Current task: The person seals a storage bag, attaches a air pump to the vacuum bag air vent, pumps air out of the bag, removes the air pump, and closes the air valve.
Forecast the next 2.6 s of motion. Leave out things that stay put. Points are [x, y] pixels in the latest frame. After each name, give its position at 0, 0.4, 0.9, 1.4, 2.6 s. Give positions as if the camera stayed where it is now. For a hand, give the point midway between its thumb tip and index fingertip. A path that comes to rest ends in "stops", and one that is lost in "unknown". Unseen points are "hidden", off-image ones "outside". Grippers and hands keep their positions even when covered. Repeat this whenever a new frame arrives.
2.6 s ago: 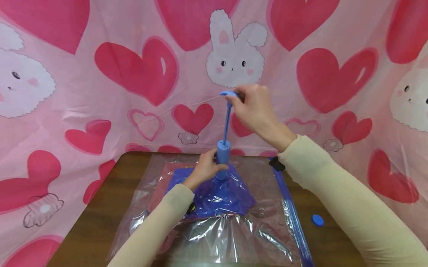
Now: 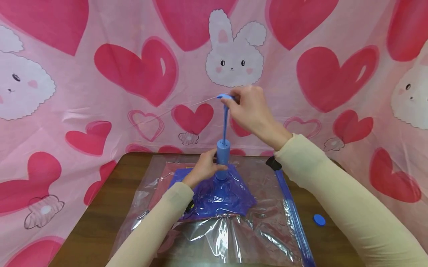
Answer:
right hand: [223, 101] [223, 98] [220, 141] [221, 130] [219, 88]

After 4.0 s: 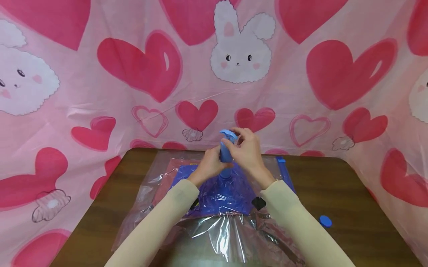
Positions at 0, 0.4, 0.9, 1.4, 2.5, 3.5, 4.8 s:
right hand: [226, 136] [226, 146] stops

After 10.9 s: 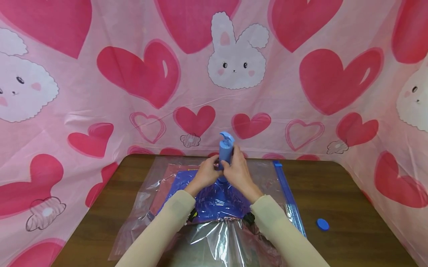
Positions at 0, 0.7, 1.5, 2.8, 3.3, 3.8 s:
blue hand air pump: [225, 156] [225, 157] [227, 156] [235, 161] [247, 165] [259, 167]
left hand: [224, 165] [224, 166] [189, 171] [140, 193] stops
right hand: [227, 152] [223, 155] [227, 153] [235, 158] [247, 162] [260, 166]

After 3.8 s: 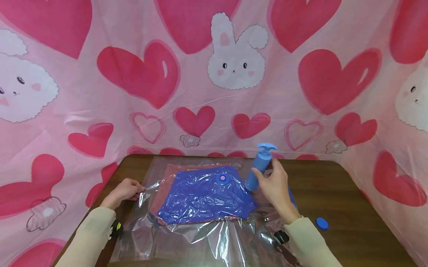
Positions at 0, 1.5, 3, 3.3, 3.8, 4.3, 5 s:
blue hand air pump: [259, 167] [290, 171] [315, 175] [320, 177] [326, 179] stops
right hand: [259, 166] [293, 170] [319, 174] [325, 177] [331, 177] [333, 176] [339, 180]

